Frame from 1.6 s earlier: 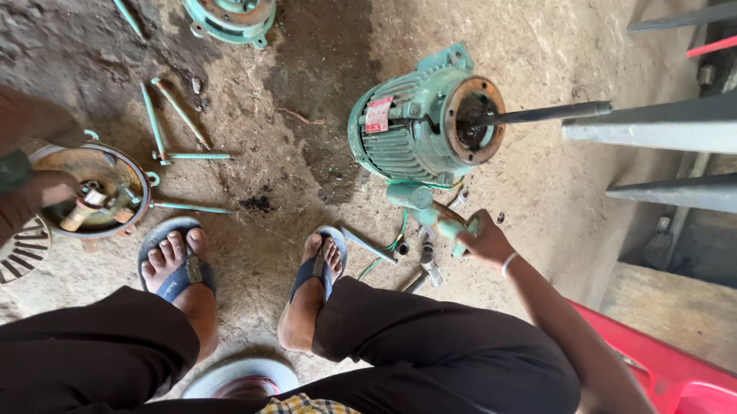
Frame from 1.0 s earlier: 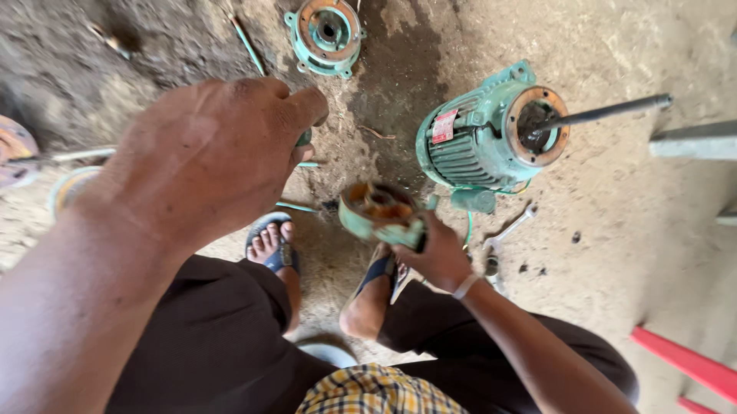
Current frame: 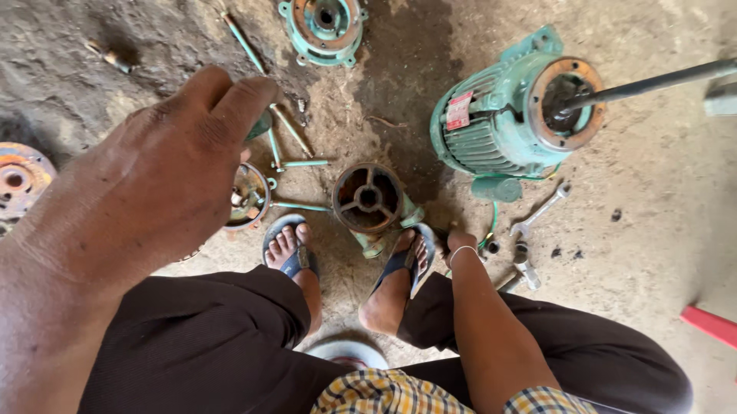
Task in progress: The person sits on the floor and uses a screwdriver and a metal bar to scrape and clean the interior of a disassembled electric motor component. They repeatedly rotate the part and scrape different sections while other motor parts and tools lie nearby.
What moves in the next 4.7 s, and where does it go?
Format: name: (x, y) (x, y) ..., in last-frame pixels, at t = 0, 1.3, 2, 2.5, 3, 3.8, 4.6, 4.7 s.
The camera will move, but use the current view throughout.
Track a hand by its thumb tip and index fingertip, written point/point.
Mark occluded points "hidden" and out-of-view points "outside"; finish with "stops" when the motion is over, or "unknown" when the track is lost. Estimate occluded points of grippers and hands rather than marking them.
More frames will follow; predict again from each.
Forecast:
green-handled screwdriver: (258, 127) (386, 126) (330, 133) (325, 140) (323, 142) (324, 143) (336, 146) (343, 148)
flat steel chisel bar: (443, 241) (648, 248) (476, 265) (425, 193) (393, 145) (373, 118) (393, 132) (404, 134)
left hand: (220, 146)/(248, 86) (375, 166)/(377, 91) (341, 146)/(331, 115) (332, 154)/(327, 129) (337, 152)/(323, 131) (337, 154)/(328, 131) (348, 151)/(343, 142) (355, 158)/(349, 145)
right hand: (457, 220)/(454, 225) (577, 251)/(560, 241) (458, 241)/(454, 227) (427, 211)/(434, 206) (396, 170)/(407, 168) (379, 149)/(395, 133) (398, 161)/(411, 150) (404, 165)/(418, 153)

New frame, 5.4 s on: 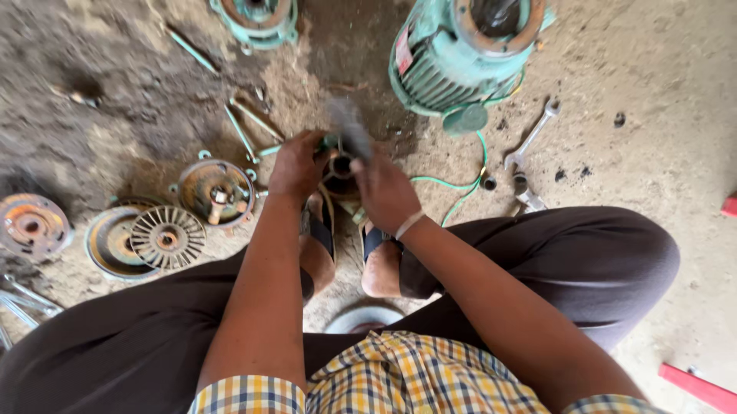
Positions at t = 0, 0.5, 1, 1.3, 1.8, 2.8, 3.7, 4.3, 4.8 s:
green-handled screwdriver: (328, 143) (309, 148) (308, 157) (278, 141) (317, 152) (320, 146) (319, 158) (318, 172) (321, 151)
flat steel chisel bar: (351, 130) (348, 114) (330, 158) (360, 90) (374, 92) (358, 87) (351, 122) (339, 151) (363, 110)
left hand: (332, 153)/(327, 135) (317, 157)/(313, 145) (312, 155)/(305, 146) (291, 150)/(288, 143) (321, 162)/(314, 147) (322, 157)/(314, 143) (326, 169)/(318, 153) (328, 171)/(320, 154) (325, 164)/(314, 146)
right hand: (360, 161)/(377, 149) (351, 162)/(365, 144) (345, 173)/(356, 157) (366, 140)/(385, 125) (377, 143)/(395, 127) (359, 132)/(378, 115) (360, 162)/(378, 138) (349, 173)/(363, 162) (366, 157)/(381, 148)

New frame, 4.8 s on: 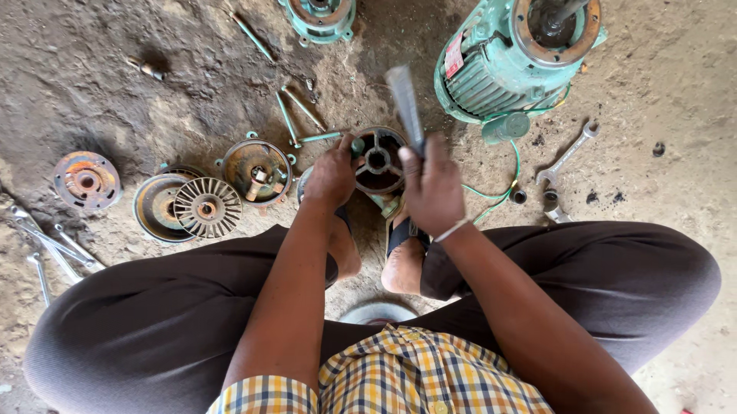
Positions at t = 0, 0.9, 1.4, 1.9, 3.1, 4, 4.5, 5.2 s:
green-handled screwdriver: (357, 147) (364, 131) (377, 130) (371, 122) (373, 127) (377, 139) (377, 137) (377, 163)
flat steel chisel bar: (408, 112) (472, 85) (410, 94) (396, 41) (378, 57) (381, 131) (407, 78) (470, 100)
left hand: (360, 160)/(351, 141) (367, 142)/(359, 127) (385, 138)/(366, 113) (383, 133)/(365, 114) (381, 142)/(366, 122) (384, 147)/(372, 135) (385, 151)/(374, 135) (374, 180)/(379, 158)
right hand: (403, 157)/(419, 151) (456, 134)/(471, 135) (417, 129)/(438, 129) (409, 86)/(428, 80) (392, 112)/(402, 100) (392, 123)/(406, 105) (402, 132)/(417, 129) (466, 139)/(477, 140)

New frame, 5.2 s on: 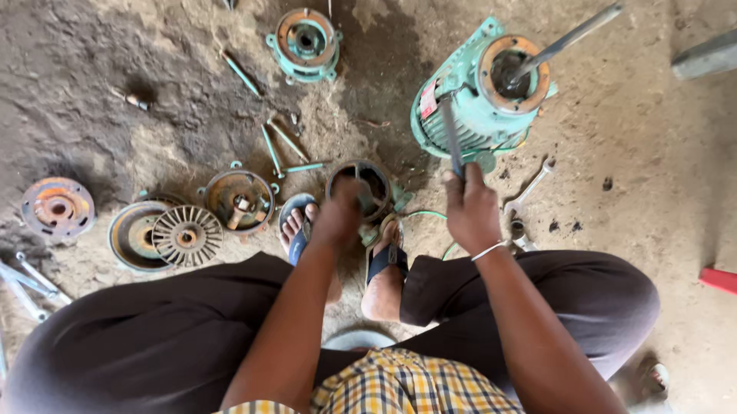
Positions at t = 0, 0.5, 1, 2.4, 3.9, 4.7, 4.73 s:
green-handled screwdriver: (362, 192) (332, 177) (326, 181) (322, 180) (326, 173) (375, 184) (377, 183)
flat steel chisel bar: (453, 140) (433, 149) (350, 171) (307, 130) (322, 141) (390, 179) (396, 177)
left hand: (357, 208)/(363, 187) (353, 176)/(336, 172) (344, 181)/(338, 183) (340, 180)/(325, 182) (339, 176)/(323, 161) (374, 190)/(375, 178) (374, 190)/(375, 177)
right hand: (449, 175)/(458, 176) (428, 179)/(442, 185) (374, 182)/(372, 170) (341, 149)/(333, 124) (352, 160)/(345, 138) (400, 200)/(411, 196) (405, 197)/(415, 196)

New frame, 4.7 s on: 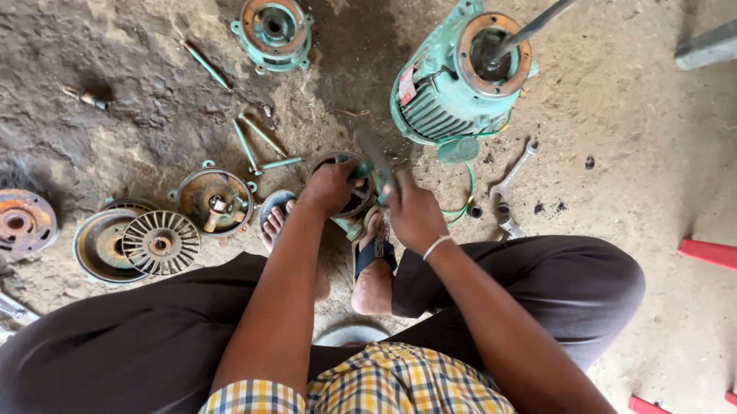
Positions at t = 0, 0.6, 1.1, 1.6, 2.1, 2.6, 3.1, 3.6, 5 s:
green-handled screwdriver: (360, 170) (348, 162) (358, 171) (357, 177) (271, 139) (352, 163) (354, 167) (336, 163) (384, 195)
flat steel chisel bar: (378, 162) (409, 141) (424, 142) (417, 169) (416, 150) (411, 135) (382, 163) (405, 143) (424, 221)
left hand: (358, 178)/(359, 165) (349, 171)/(348, 149) (340, 183)/(354, 172) (340, 187)/(350, 175) (305, 156)/(296, 150) (352, 173)/(352, 158) (345, 178)/(351, 166) (338, 172)/(338, 153) (382, 207)/(385, 186)
right hand: (388, 182)/(399, 180) (410, 185)/(422, 180) (404, 184)/(412, 184) (391, 202)/(401, 188) (403, 179)/(414, 181) (405, 176)/(414, 176) (386, 191)/(395, 187) (402, 179)/(412, 178) (413, 232)/(414, 231)

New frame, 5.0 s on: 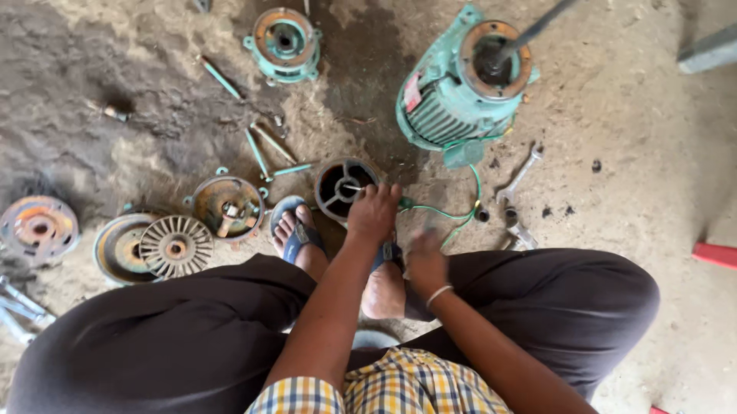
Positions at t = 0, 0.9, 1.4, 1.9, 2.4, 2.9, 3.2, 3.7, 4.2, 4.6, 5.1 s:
green-handled screwdriver: (391, 199) (393, 197) (394, 190) (395, 188) (307, 140) (336, 157) (336, 158) (339, 163) (343, 172) (359, 219) (360, 224)
flat steel chisel bar: (431, 224) (426, 200) (417, 194) (439, 189) (480, 167) (454, 167) (450, 163) (427, 151) (357, 163) (378, 197) (384, 246)
left hand: (389, 212)/(392, 190) (391, 201)/(394, 181) (384, 204)/(388, 184) (391, 198)/(391, 183) (321, 153)/(308, 140) (343, 168)/(340, 153) (341, 170)/(341, 158) (345, 173)/(345, 163) (345, 177)/(349, 166) (343, 211)/(367, 195) (349, 226)/(365, 211)
right hand: (420, 236)/(421, 235) (433, 218)/(434, 222) (424, 215)/(430, 214) (431, 210)/(433, 207) (452, 195)/(454, 205) (435, 194)/(436, 208) (431, 190)/(432, 202) (415, 181)/(423, 188) (378, 183)/(390, 179) (390, 216)/(396, 201) (407, 245)/(402, 235)

